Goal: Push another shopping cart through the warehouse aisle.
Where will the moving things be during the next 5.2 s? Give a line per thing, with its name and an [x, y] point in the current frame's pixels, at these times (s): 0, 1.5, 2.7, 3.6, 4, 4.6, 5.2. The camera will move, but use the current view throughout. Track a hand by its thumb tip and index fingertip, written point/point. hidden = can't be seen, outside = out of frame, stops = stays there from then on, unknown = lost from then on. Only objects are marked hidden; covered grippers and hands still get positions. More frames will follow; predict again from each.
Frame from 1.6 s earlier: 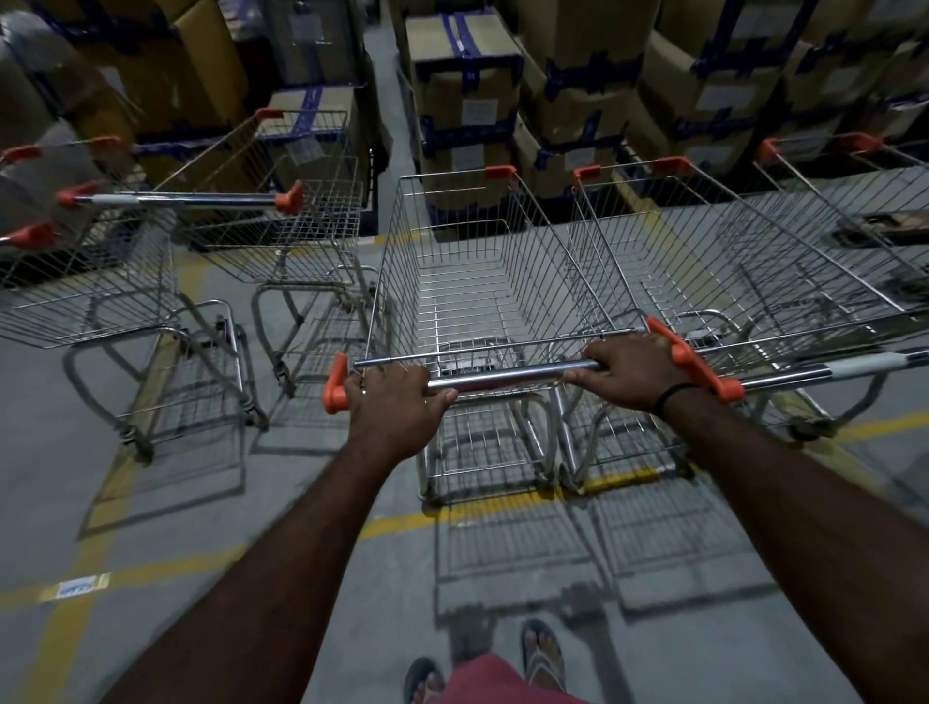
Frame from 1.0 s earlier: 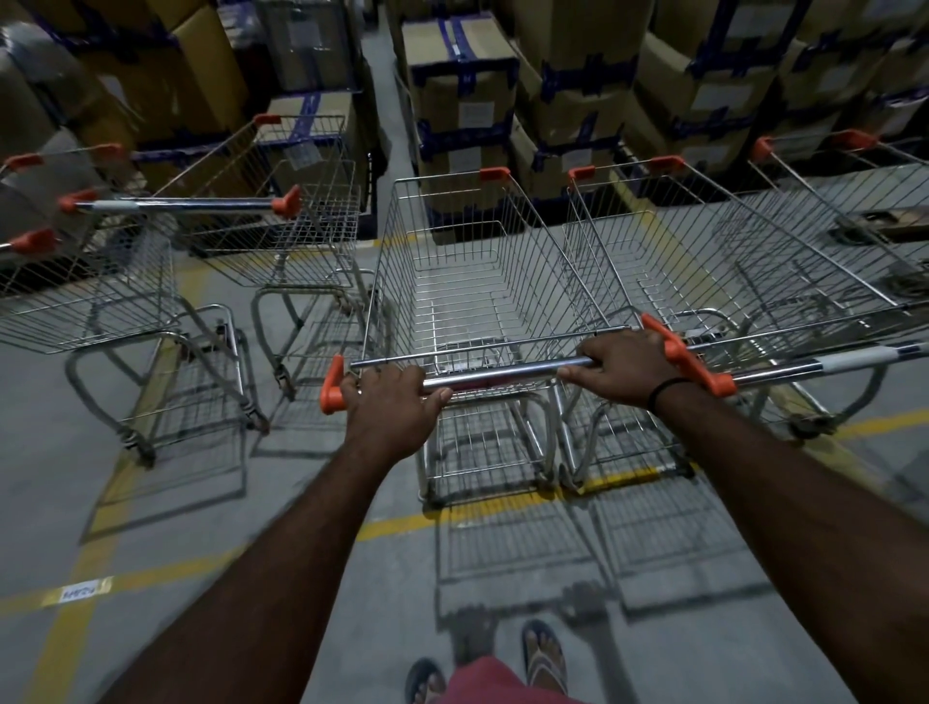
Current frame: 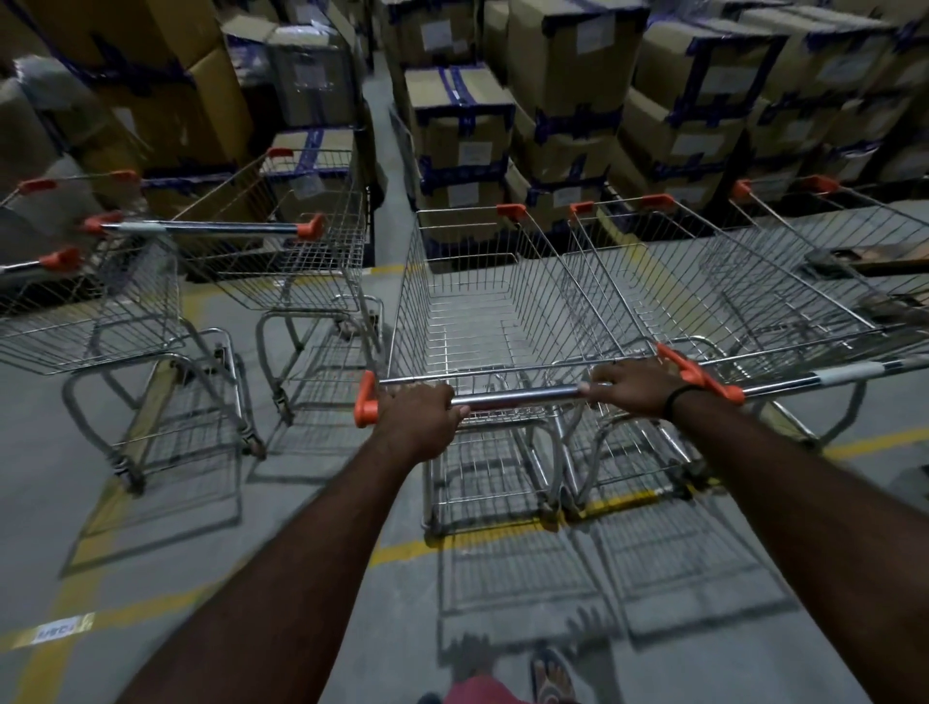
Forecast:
wire shopping cart with orange handle ends: [496, 344] [530, 330] stops
wire shopping cart with white-taped handle: [295, 257] [295, 257] [288, 247] [300, 251] [304, 275] [290, 317] [265, 354]
left hand: [467, 402]/[448, 406] [221, 256]/[220, 255] [227, 234]/[214, 241] [206, 244]/[191, 255] [187, 287]/[176, 292] [145, 365]/[127, 365] [86, 445]/[71, 441]
right hand: [575, 383]/[589, 390] [242, 243]/[264, 236] [246, 223]/[267, 234] [269, 240]/[300, 246] [257, 283]/[302, 291] [233, 361]/[280, 361] [201, 432]/[256, 419]

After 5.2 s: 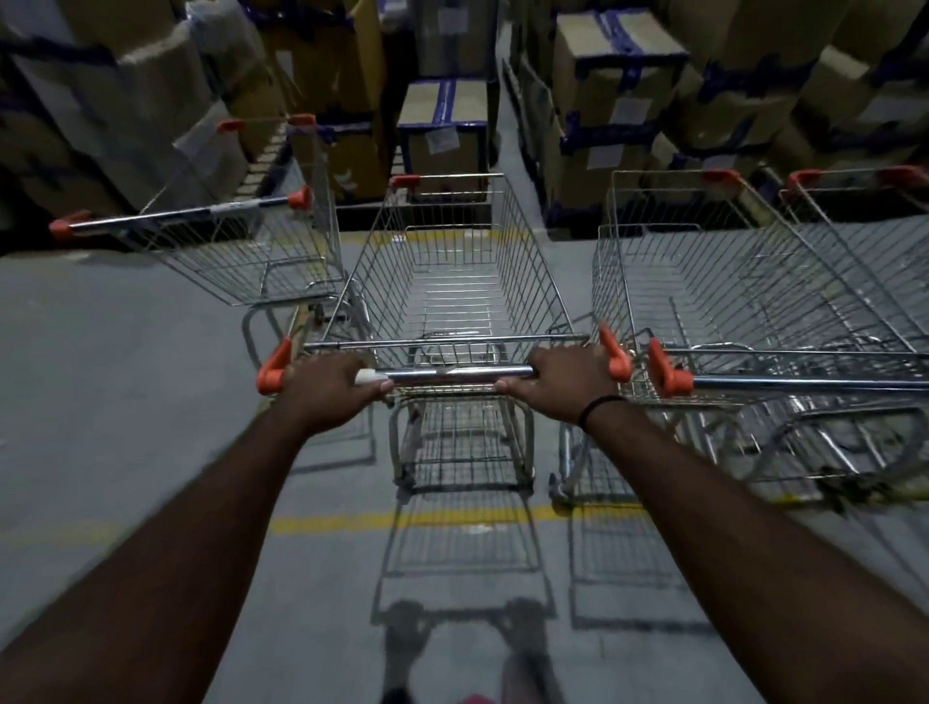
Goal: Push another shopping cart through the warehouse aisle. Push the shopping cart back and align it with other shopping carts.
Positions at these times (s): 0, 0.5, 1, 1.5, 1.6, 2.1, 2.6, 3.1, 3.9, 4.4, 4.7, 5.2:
wire shopping cart with white-taped handle: [454, 308] [447, 322] [442, 330] [442, 334] [442, 333] [443, 331] [447, 326] [446, 323] [449, 318] [461, 315] stops
left hand: [391, 378]/[364, 373] [379, 400]/[349, 400] [378, 416]/[348, 417] [375, 426]/[345, 429] [375, 427]/[343, 431] [378, 423]/[346, 426] [379, 415]/[350, 410] [382, 411]/[353, 406] [363, 408]/[339, 409] [340, 324]/[336, 335] [250, 279]/[253, 294] [56, 219]/[63, 234]
right hand: [498, 380]/[531, 373] [490, 405]/[531, 405] [489, 421]/[530, 413] [492, 429]/[531, 424] [491, 429]/[533, 426] [493, 423]/[530, 418] [494, 415]/[532, 405] [498, 409]/[532, 396] [493, 408]/[529, 395] [417, 324]/[458, 346] [317, 276]/[351, 293] [121, 208]/[167, 217]

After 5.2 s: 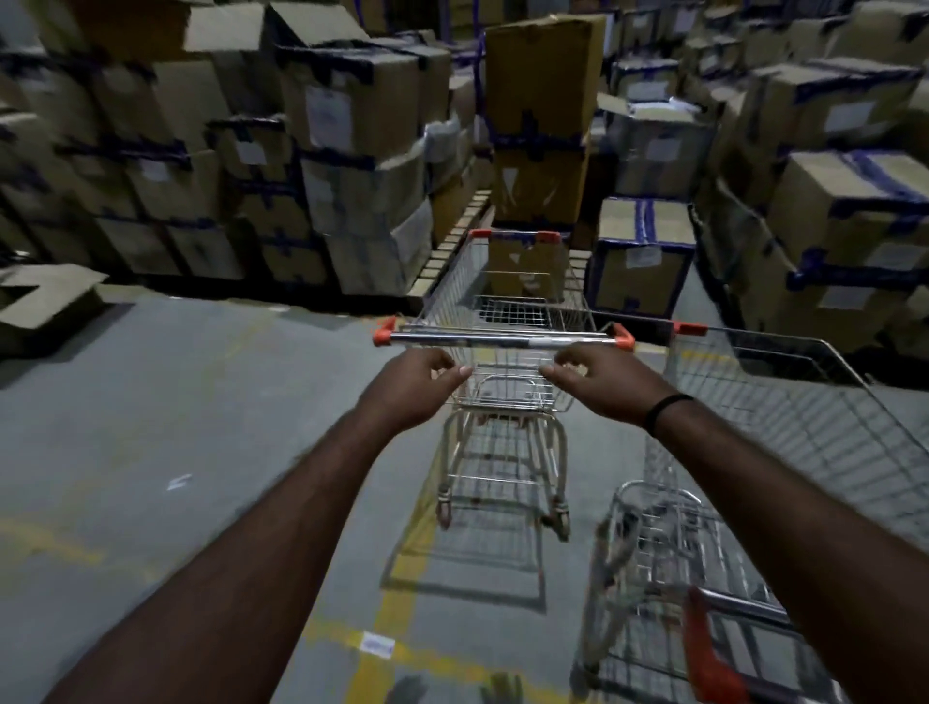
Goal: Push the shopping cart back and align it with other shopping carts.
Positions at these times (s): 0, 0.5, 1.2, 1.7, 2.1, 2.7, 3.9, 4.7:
wire shopping cart with two orange front corners: [508, 334] [504, 320] [505, 333] [491, 360] [471, 387] [479, 435] [474, 480] [446, 486]
left hand: [469, 366]/[454, 374] [454, 330]/[441, 326] [454, 347]/[441, 351] [410, 389]/[397, 389] [383, 435]/[369, 434] [373, 511]/[342, 511] [356, 572]/[346, 546] [329, 560]/[317, 560]
right hand: [541, 367]/[554, 370] [507, 340]/[527, 322] [519, 352]/[543, 361] [483, 403]/[515, 415] [477, 450]/[525, 466] [477, 541]/[532, 555] [471, 620]/[534, 620] [465, 626]/[532, 626]

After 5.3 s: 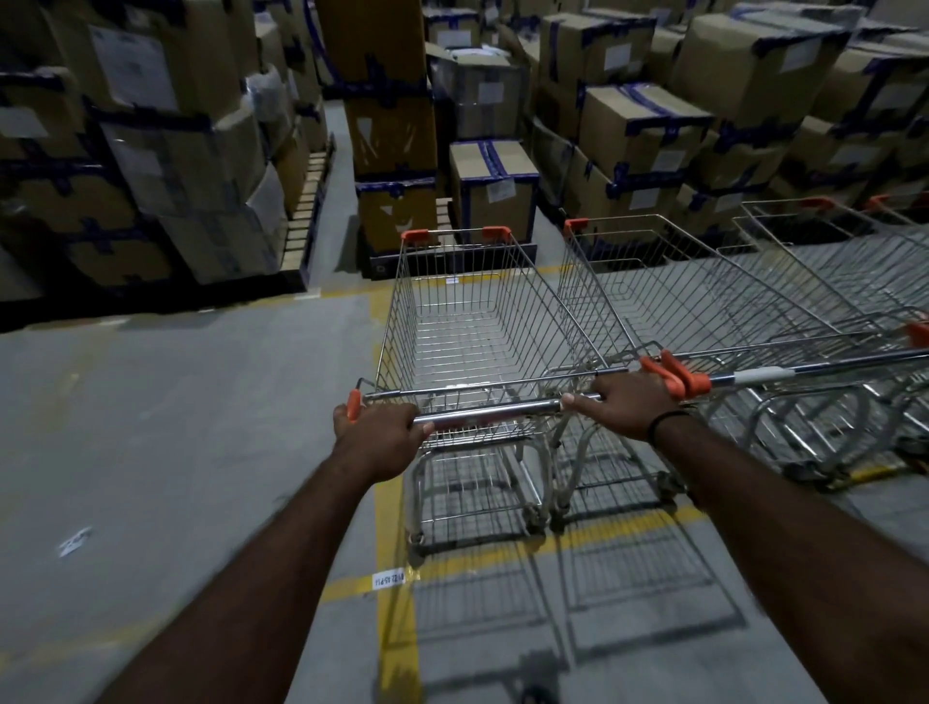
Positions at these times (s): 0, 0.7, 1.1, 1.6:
wire shopping cart with two orange front corners: [476, 354] [446, 359] [441, 356] [453, 336]
left hand: [431, 416]/[417, 428] [411, 424]/[409, 429] [417, 425]/[419, 423] [447, 370]/[444, 373]
right hand: [564, 392]/[587, 400] [553, 384]/[587, 408] [546, 381]/[579, 407] [537, 377]/[586, 361]

